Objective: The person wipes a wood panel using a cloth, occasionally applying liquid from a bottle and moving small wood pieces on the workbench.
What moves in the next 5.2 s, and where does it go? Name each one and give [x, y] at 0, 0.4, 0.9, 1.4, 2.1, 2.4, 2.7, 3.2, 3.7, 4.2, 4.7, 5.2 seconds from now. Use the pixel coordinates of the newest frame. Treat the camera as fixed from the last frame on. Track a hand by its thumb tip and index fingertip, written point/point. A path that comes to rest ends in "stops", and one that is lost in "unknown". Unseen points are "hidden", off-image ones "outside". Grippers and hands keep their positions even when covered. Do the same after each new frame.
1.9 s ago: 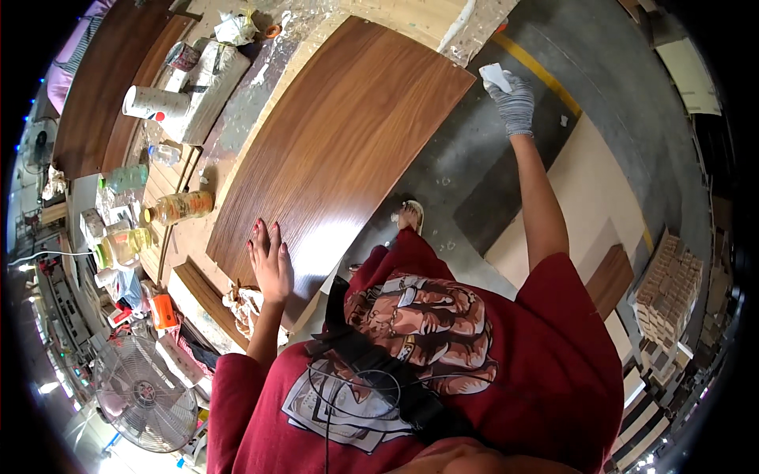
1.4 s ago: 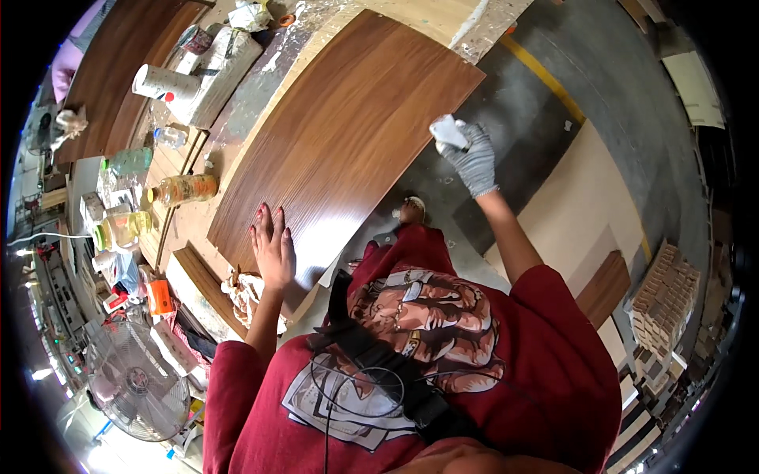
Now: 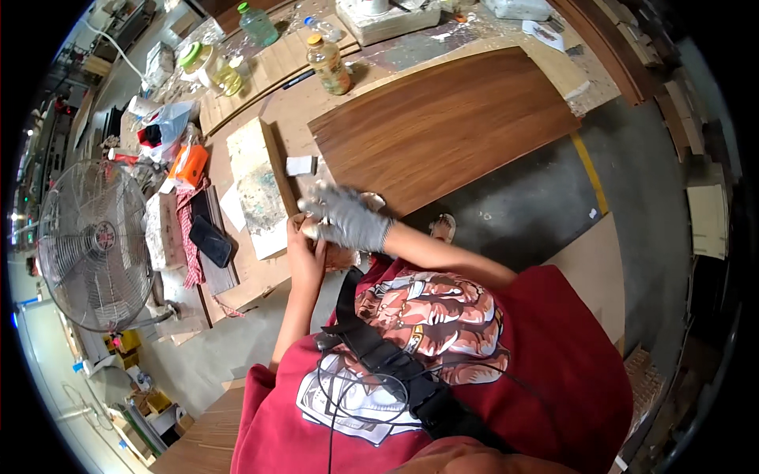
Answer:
stained white cloth: [344, 237] [399, 155] [430, 144] [408, 154] [412, 143] [401, 139] [392, 113] [333, 0] [324, 35] [332, 40] [323, 41] [319, 32]
left hand: [320, 235]/[315, 221] [380, 164]/[379, 145] [418, 163]/[416, 144] [395, 193]/[383, 197] [398, 166]/[405, 151] [358, 172]/[354, 153] [383, 163]/[369, 147] [389, 161]/[373, 146] [389, 162]/[373, 146] [388, 165]/[371, 149] stops
right hand: [307, 237]/[307, 199] [402, 171]/[417, 127] [446, 149]/[449, 119] [403, 168]/[392, 132] [421, 146]/[409, 114] [402, 161]/[390, 135] [389, 131]/[372, 122] [328, 15]/outside [323, 47]/[306, 33] [329, 51]/[321, 32] [325, 59]/[311, 50] [316, 37]/[305, 27]

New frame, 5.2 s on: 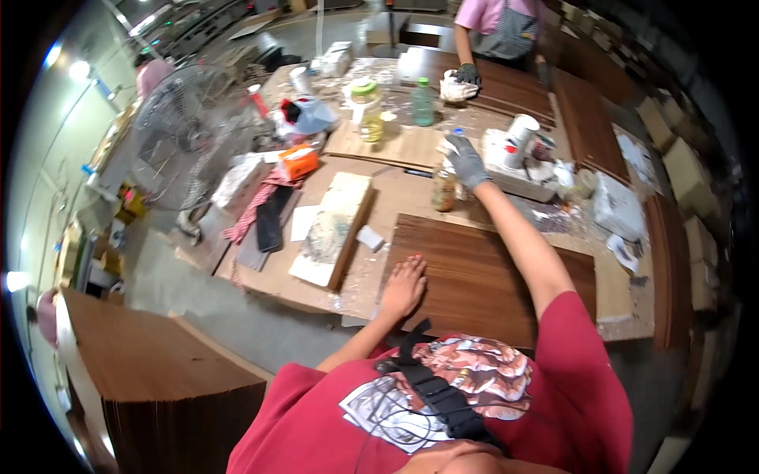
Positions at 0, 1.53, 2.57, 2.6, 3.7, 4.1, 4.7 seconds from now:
stained white cloth: [451, 149] [459, 143] [450, 161] [451, 162] [566, 299] [542, 285] [533, 301]
yellow-capped bottle of amber liquid: [445, 187] [445, 187] [446, 190] [451, 190] [534, 285] [516, 303] [489, 304]
left hand: [423, 279]/[421, 261] [427, 280]/[425, 261] [428, 282]/[426, 263] [428, 282]/[427, 263] [448, 268]/[448, 254] [493, 324]/[501, 287] [452, 328]/[453, 291]
right hand: [447, 150]/[445, 136] [454, 127]/[451, 119] [448, 158]/[451, 151] [449, 158]/[450, 151] [570, 278]/[575, 272] [532, 272]/[537, 258] [534, 280]/[527, 274]

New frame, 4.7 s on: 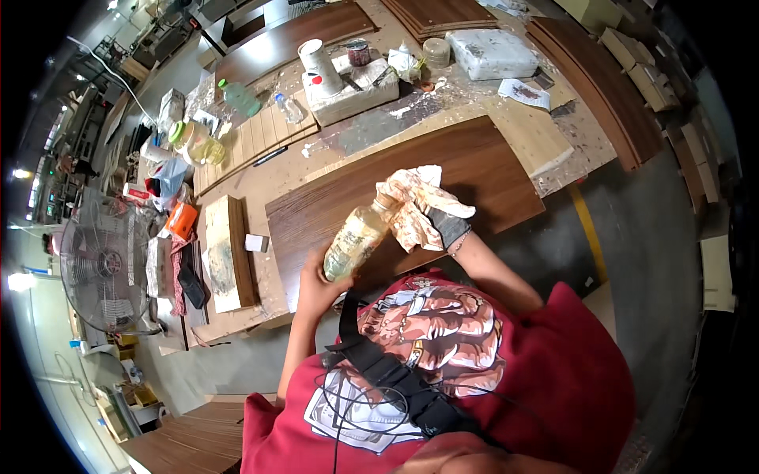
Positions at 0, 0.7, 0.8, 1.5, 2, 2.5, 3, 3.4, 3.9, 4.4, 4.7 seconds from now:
stained white cloth: [421, 204] [419, 219] [417, 220] [419, 210] [492, 189] [531, 214] [530, 216] [491, 228] [479, 237] [453, 245] [334, 290]
yellow-capped bottle of amber liquid: [357, 239] [375, 231] [372, 232] [372, 225] [297, 129] [288, 141] stops
left hand: [351, 278]/[334, 242] [350, 269]/[340, 229] [347, 270]/[337, 230] [356, 263]/[342, 221] [311, 156]/[290, 142] [315, 162]/[286, 157] [374, 217]/[367, 196] [375, 215]/[369, 195] [312, 237]/[315, 216] stops
right hand: [409, 181]/[394, 181] [408, 197]/[394, 194] [405, 197]/[390, 196] [414, 184]/[397, 181] [477, 175]/[479, 177] [513, 205]/[524, 189] [527, 210]/[540, 193] [472, 245]/[475, 221] [461, 245]/[466, 223] [437, 253]/[443, 233] [328, 317]/[317, 295]

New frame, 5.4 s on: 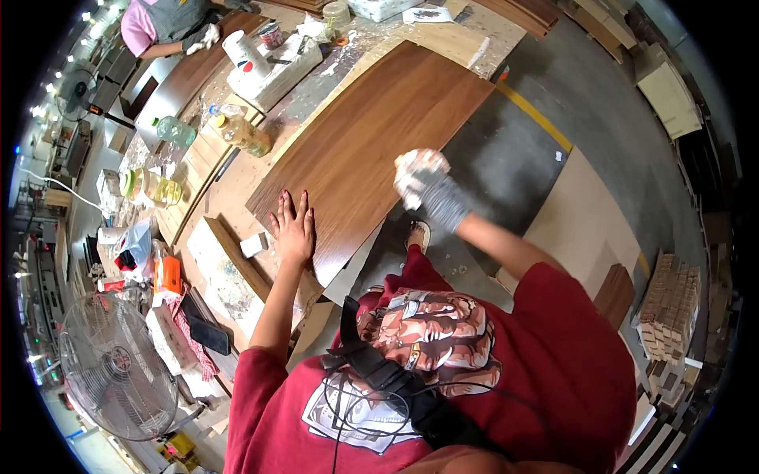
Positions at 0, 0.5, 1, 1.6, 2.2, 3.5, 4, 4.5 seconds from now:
stained white cloth: [417, 173] [447, 147] [438, 156] [488, 105] [390, 214] [343, 180] [351, 185] [352, 185]
left hand: [310, 212]/[303, 192] [309, 214]/[304, 194] [309, 216]/[303, 197] [309, 216]/[303, 195] [311, 208]/[303, 187] [334, 201]/[311, 169] [284, 231]/[278, 218] [87, 424]/[71, 414]
right hand: [416, 190]/[403, 177] [440, 163]/[432, 144] [441, 173]/[429, 154] [480, 114]/[477, 100] [389, 216]/[375, 202] [331, 192]/[331, 168] [344, 201]/[326, 182] [344, 201]/[329, 180]

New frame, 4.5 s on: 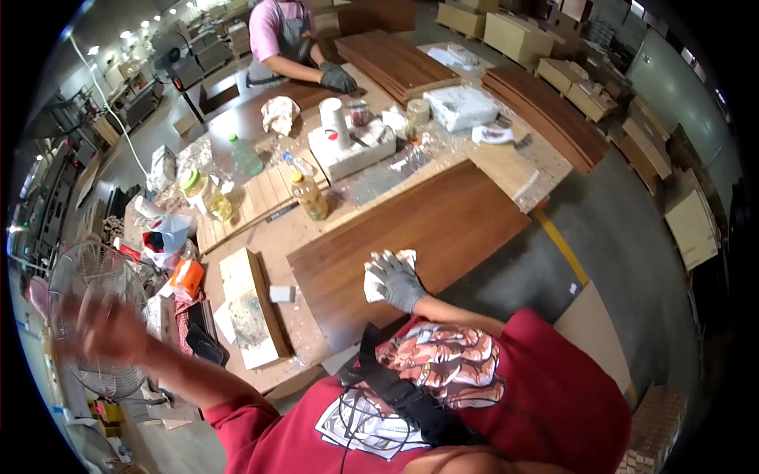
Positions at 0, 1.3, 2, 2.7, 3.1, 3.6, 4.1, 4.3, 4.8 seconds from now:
stained white cloth: [387, 275] [417, 261] [422, 285] [480, 249] [510, 228] [473, 262] [429, 292] [456, 262] [378, 245]
left hand: [75, 354]/[66, 337] [333, 277]/[327, 237] [347, 293]/[339, 273] [355, 288]/[341, 269] [351, 294]/[338, 274] [342, 302]/[331, 282] [345, 297]/[333, 279] [344, 306]/[324, 290] [361, 357]/[342, 335]
right hand: [375, 286]/[368, 264] [411, 259]/[412, 246] [417, 283]/[416, 267] [476, 253]/[486, 233] [505, 232]/[515, 215] [469, 267]/[472, 247] [421, 295]/[414, 275] [451, 263]/[443, 253] [370, 250]/[363, 233]

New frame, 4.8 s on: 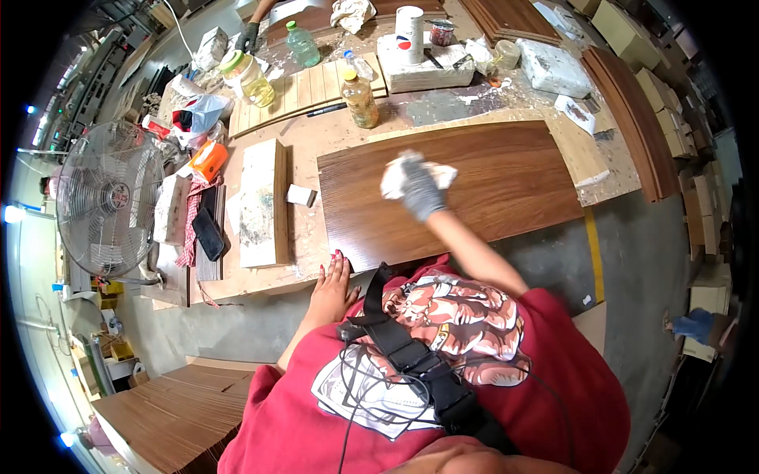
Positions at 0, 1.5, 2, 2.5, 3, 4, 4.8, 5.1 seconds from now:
small white sanding block: [301, 196] [291, 199] [353, 164] [435, 144] [473, 168] [553, 144] [581, 225] [590, 233]
stained white cloth: [413, 177] [505, 167] [518, 202] [450, 208] [460, 208] [463, 201] stops
left hand: [356, 288]/[344, 259] [297, 203]/[276, 189] [351, 174]/[335, 154] [410, 137]/[431, 141] [470, 180]/[455, 157] [456, 198]/[462, 186] stops
right hand: [403, 178]/[401, 158] [498, 164]/[496, 146] [509, 201]/[517, 183] [455, 204]/[454, 181] [466, 190]/[469, 169] [551, 154]/[549, 140] [578, 239]/[582, 223] [587, 243]/[591, 230]

